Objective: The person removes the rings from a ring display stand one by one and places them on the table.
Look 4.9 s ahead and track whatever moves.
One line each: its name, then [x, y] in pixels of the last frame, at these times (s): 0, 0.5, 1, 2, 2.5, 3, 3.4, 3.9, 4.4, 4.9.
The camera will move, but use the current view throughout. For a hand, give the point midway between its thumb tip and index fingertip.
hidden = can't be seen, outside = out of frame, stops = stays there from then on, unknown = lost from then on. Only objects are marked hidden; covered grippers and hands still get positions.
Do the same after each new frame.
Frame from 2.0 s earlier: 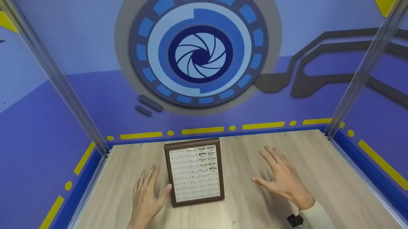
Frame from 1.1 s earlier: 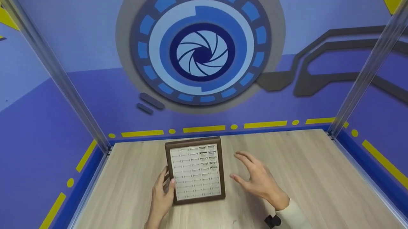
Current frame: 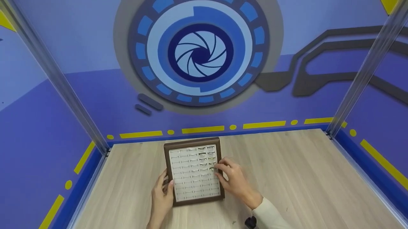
dark gold ring: [212, 168] [212, 168] [212, 168] [212, 168] [212, 168] [213, 169] [214, 169] [220, 174] [229, 174] [232, 177]
right hand: [217, 172] [215, 171] [216, 170] [215, 171] [216, 171] [216, 171] [218, 173] [224, 177] [232, 178] [236, 182]

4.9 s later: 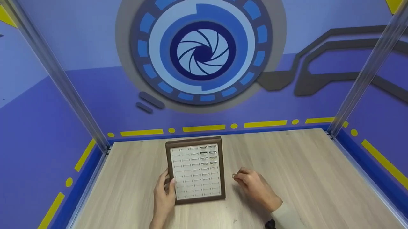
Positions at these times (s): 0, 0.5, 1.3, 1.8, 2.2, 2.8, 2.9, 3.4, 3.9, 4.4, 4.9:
right hand: [237, 181] [239, 182] [238, 185] [239, 185] [239, 182] [232, 170] [230, 169] [222, 167] [215, 166] stops

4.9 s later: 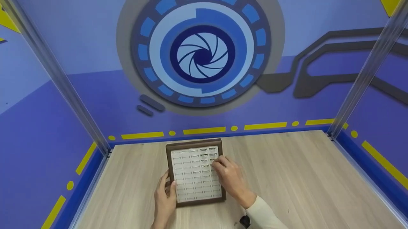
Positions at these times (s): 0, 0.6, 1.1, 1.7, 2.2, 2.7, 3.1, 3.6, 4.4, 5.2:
gold ring: [212, 165] [213, 165] [213, 166] [219, 169] [231, 169] [240, 173] [243, 177] [244, 179] [245, 183] [244, 184]
right hand: [216, 167] [216, 169] [217, 170] [223, 172] [234, 174] [243, 176] [246, 180] [247, 183] stops

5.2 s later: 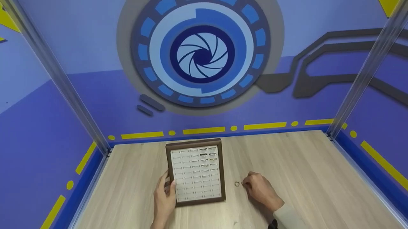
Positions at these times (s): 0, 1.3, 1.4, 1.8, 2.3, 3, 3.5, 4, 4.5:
right hand: [246, 186] [246, 183] [246, 181] [242, 174] [232, 166] [220, 163] [217, 163] stops

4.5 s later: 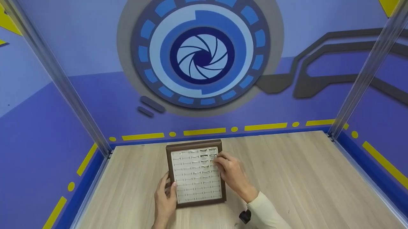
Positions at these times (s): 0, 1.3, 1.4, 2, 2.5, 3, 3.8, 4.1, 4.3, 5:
thin gold ring with stone: [214, 160] [218, 161] [219, 161] [231, 164] [240, 167] [247, 171] [250, 176] [250, 176] [251, 177] [252, 181]
right hand: [217, 163] [223, 165] [224, 166] [235, 168] [244, 172] [250, 177] [254, 181] stops

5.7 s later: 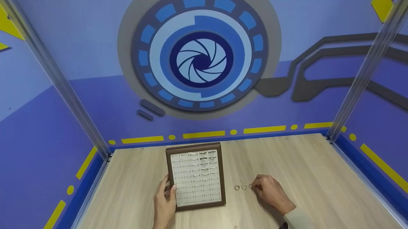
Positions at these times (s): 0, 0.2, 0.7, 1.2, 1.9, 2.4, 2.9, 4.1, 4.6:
right hand: [254, 189] [254, 189] [254, 189] [254, 189] [249, 182] [238, 172] [229, 165] [214, 161] [215, 161]

